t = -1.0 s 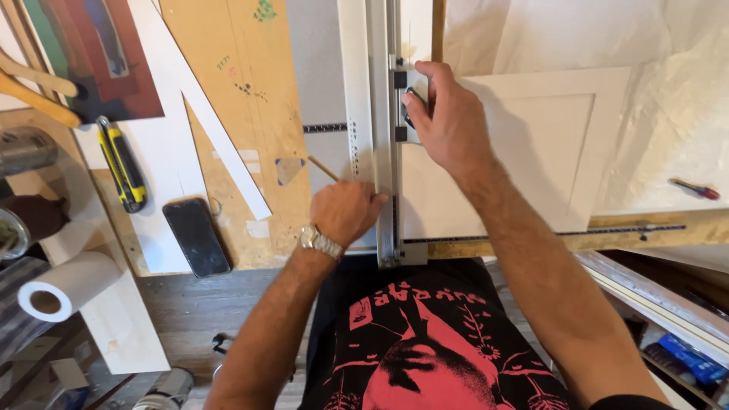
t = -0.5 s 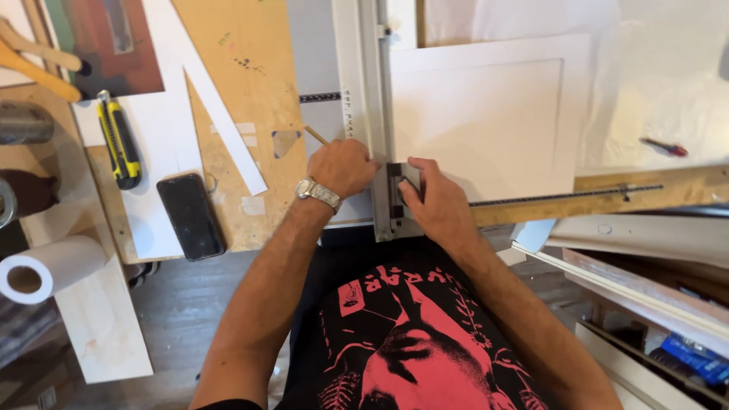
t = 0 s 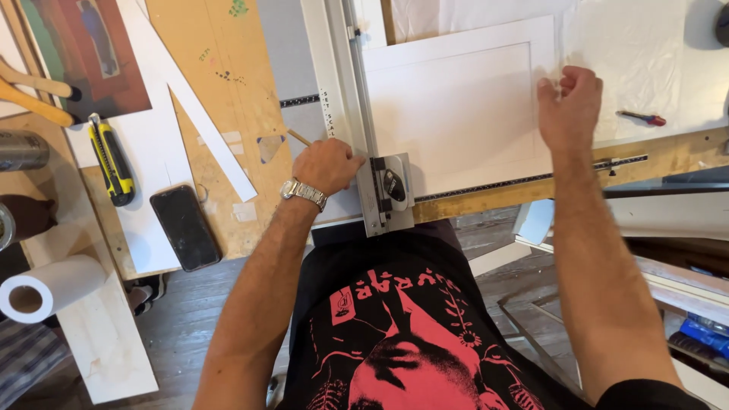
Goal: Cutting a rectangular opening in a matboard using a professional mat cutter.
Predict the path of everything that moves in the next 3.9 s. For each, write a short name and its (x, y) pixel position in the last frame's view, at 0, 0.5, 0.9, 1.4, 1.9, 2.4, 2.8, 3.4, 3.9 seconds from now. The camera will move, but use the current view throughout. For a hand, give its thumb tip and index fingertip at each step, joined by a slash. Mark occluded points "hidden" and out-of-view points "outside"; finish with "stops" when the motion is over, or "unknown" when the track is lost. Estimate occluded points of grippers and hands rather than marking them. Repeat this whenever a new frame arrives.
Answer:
silver and black mat cutter head: (392, 183) (392, 183) (392, 183) (392, 183) (390, 182) (392, 182) (390, 165) (375, 69) (388, 63)
wooden pencil: (302, 140) (298, 141) (297, 147) hidden hidden hidden (275, 95) (276, 98) (306, 109)
left hand: (361, 160)/(353, 175) (360, 158)/(352, 169) (361, 158)/(343, 153) (366, 150)/(352, 96) (363, 141)/(342, 60) (360, 140)/(341, 49) (356, 136)/(339, 52) (359, 135)/(339, 54) (351, 135)/(338, 80)
right hand: (538, 85)/(563, 73) (481, 121)/(493, 101) (390, 180)/(392, 154) (398, 195)/(394, 151) (394, 197)/(395, 154) (390, 197)/(397, 156) (389, 175)/(403, 150) (374, 84)/(390, 51) (393, 76)/(408, 50)

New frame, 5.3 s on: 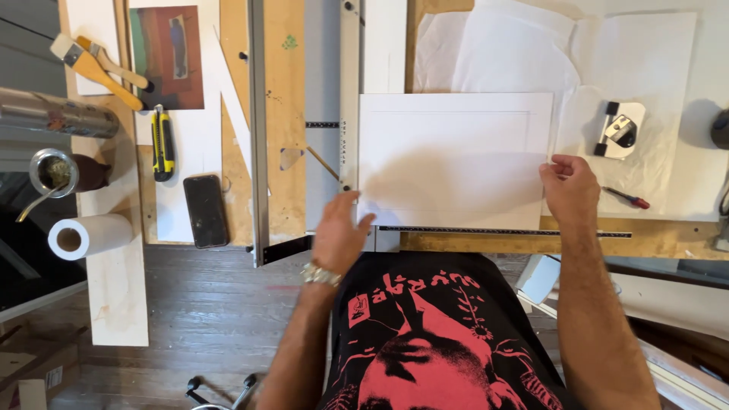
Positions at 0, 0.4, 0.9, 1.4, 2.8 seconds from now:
white matboard: (453, 161) (462, 161) (484, 131) (469, 149) (445, 142)
left hand: (372, 215)/(359, 193) (368, 206)/(359, 191) (333, 162)/(334, 151) (338, 164)/(335, 149) (333, 144)/(332, 134)
right hand: (544, 167)/(554, 161) (566, 153)/(565, 150) (607, 147)/(617, 138) (599, 160)/(606, 142) (579, 162)/(580, 149)

